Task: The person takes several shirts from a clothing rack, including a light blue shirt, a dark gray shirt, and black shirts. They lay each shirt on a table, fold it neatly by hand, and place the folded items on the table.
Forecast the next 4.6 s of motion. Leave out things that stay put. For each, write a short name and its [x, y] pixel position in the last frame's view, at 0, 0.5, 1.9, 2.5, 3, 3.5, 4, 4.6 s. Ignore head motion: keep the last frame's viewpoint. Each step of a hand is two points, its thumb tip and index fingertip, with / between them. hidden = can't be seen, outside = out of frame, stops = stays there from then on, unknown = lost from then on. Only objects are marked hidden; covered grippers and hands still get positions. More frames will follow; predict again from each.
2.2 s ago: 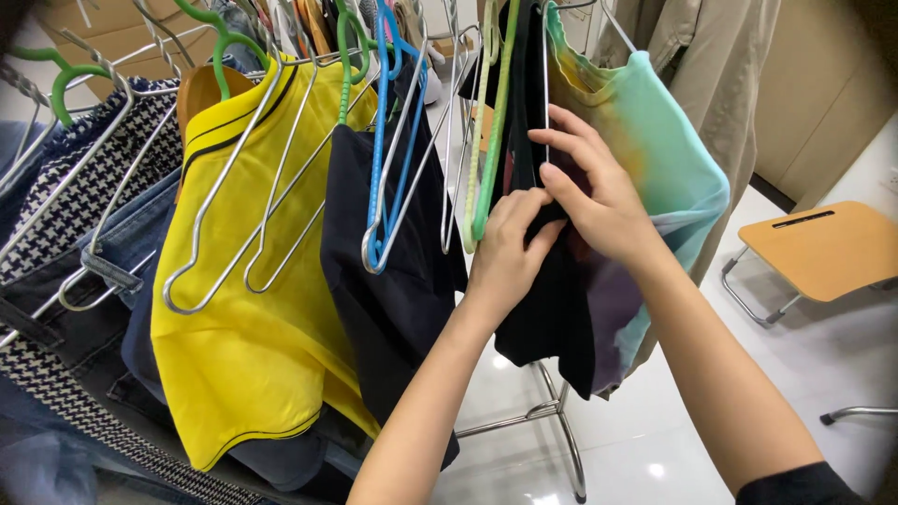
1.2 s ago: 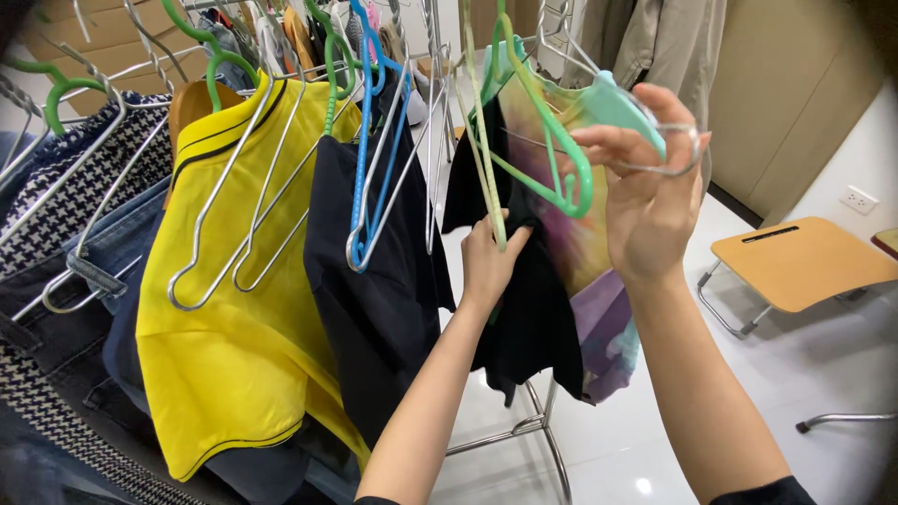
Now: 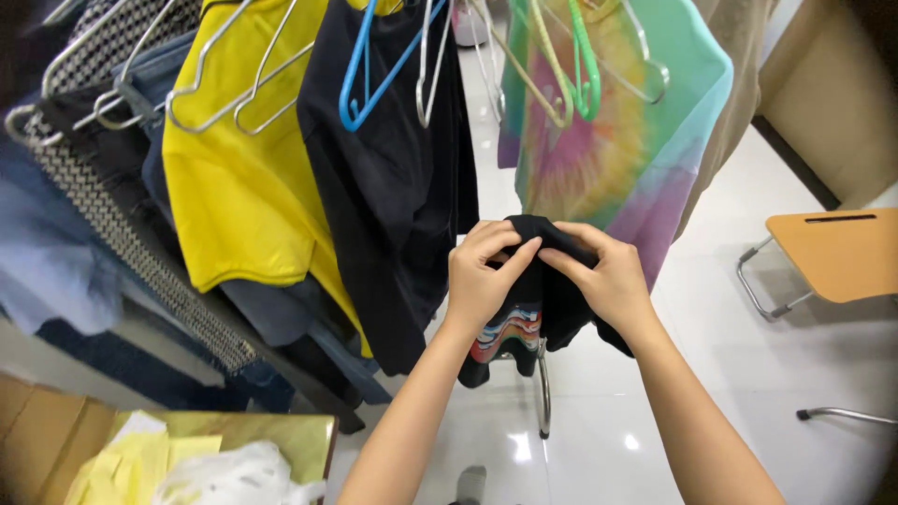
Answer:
black T-shirt with colorful print: [533, 295] [508, 447] outside outside outside outside outside outside
left hand: [535, 239]/[528, 244] [442, 474]/[437, 446] outside outside outside outside outside outside
right hand: [540, 254]/[547, 225] [496, 344]/[484, 340] outside outside outside outside outside outside

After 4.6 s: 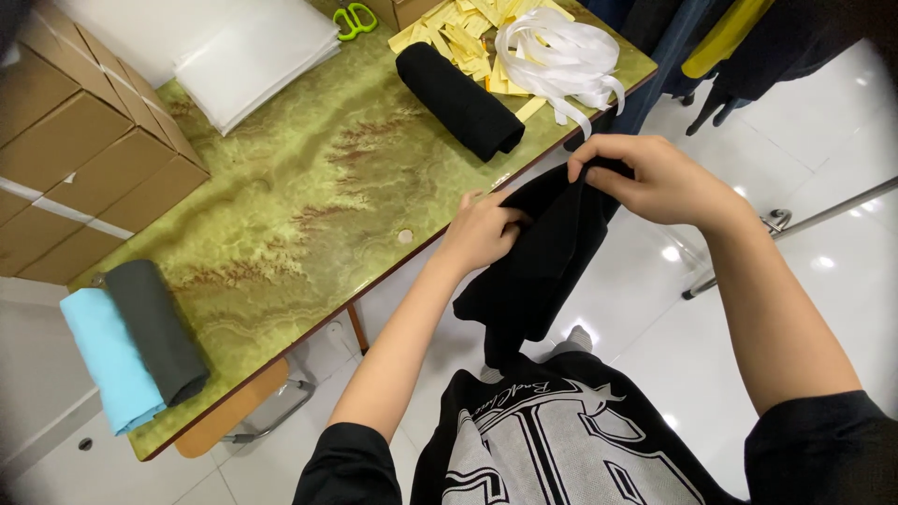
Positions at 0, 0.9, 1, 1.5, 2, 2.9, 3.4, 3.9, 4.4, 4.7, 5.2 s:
black T-shirt with colorful print: [544, 260] [569, 192] [572, 196] [601, 199] [577, 178] [473, 230] [360, 220] [320, 184] [334, 187] [339, 192] [321, 172]
left hand: [507, 226]/[527, 225] [548, 243]/[517, 218] [571, 243]/[528, 223] [506, 229]/[510, 209] [471, 230]/[464, 231] [365, 315]/[357, 320] [236, 307]/[231, 310] [191, 243]/[186, 245] [209, 229]/[217, 221] [240, 225]/[224, 216] [222, 209]/[193, 187]
right hand: [590, 173]/[573, 181] [602, 116]/[584, 107] [605, 119]/[584, 111] [681, 113]/[662, 105] [637, 112]/[642, 95] [493, 119]/[489, 109] [372, 109]/[368, 96] [295, 65]/[296, 57] [288, 85]/[297, 81] [306, 104]/[301, 91] [268, 166]/[249, 155]

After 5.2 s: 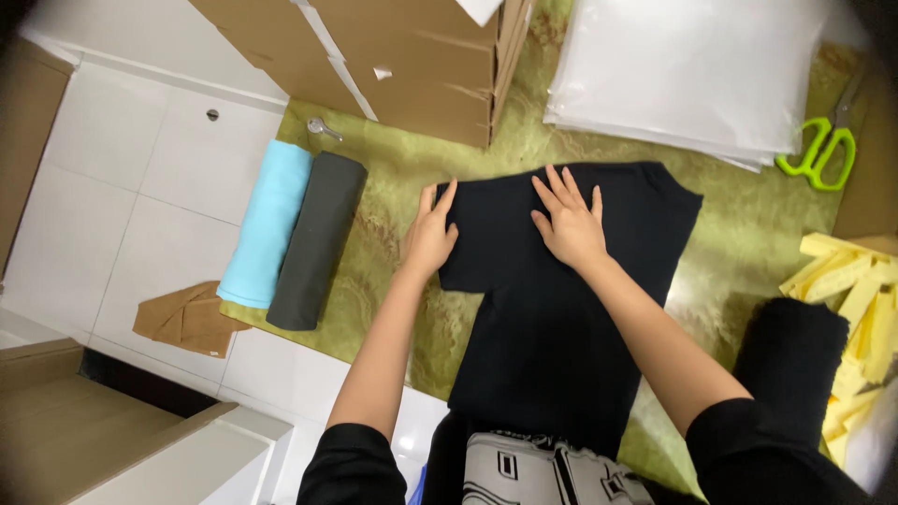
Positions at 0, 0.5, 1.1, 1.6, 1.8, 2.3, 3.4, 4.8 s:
black T-shirt with colorful print: [568, 302] [584, 312] [576, 309] [580, 296] [582, 297] [576, 312] [569, 324] [557, 355]
left hand: [455, 230]/[457, 179] [537, 282]/[568, 220] [540, 222]/[545, 214] [569, 183]/[565, 156] [566, 181]/[573, 166] [553, 190]/[563, 185] [541, 218]/[545, 214] [521, 283]/[520, 274]
right hand: [536, 213]/[533, 179] [559, 288]/[557, 262] [663, 260]/[678, 242] [658, 201]/[683, 171] [669, 198]/[673, 190] [675, 221]/[675, 204] [659, 261]/[657, 253] [625, 310]/[639, 310]

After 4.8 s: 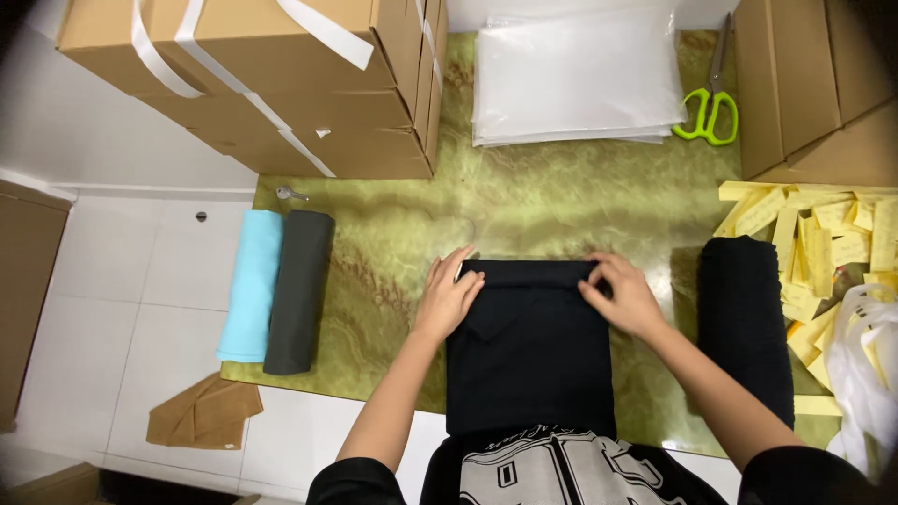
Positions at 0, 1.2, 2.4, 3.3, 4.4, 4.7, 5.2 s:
black T-shirt with colorful print: [530, 341] [526, 358] [534, 352] [534, 351] [530, 331] [545, 323] [546, 328]
left hand: [482, 283]/[480, 276] [471, 330]/[477, 315] [487, 304]/[487, 291] [478, 300]/[491, 278] [479, 300]/[483, 268] [494, 310]/[487, 295] [489, 319]/[483, 287]
right hand: [580, 286]/[593, 284] [565, 329]/[581, 317] [565, 294]/[581, 277] [567, 298]/[572, 278] [569, 298]/[575, 267] [579, 292]/[576, 253] [567, 302]/[571, 250]

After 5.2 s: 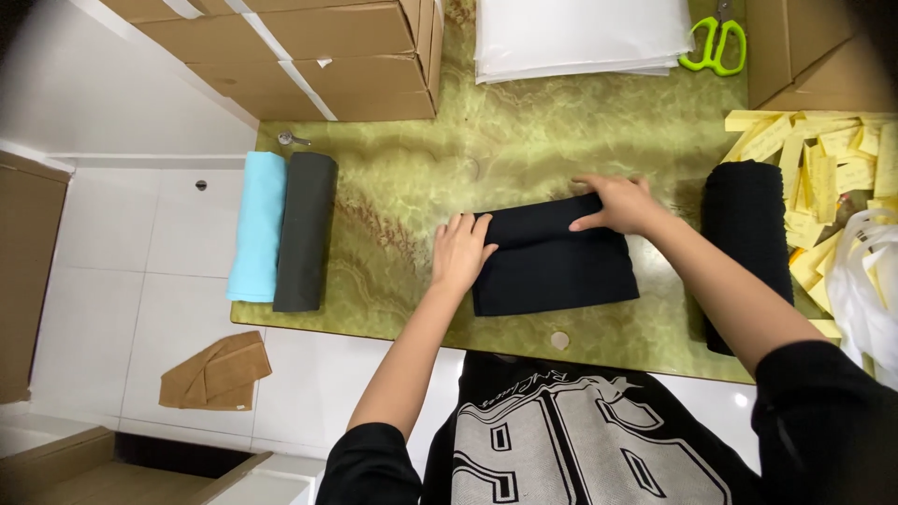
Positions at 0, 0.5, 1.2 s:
black T-shirt with colorful print: [550, 255] [527, 242] [535, 252]
left hand: [494, 246]/[488, 215] [498, 242]/[494, 200] [515, 269]/[503, 256]
right hand: [571, 229]/[575, 180] [564, 232]/[567, 211] [543, 260]/[542, 229]

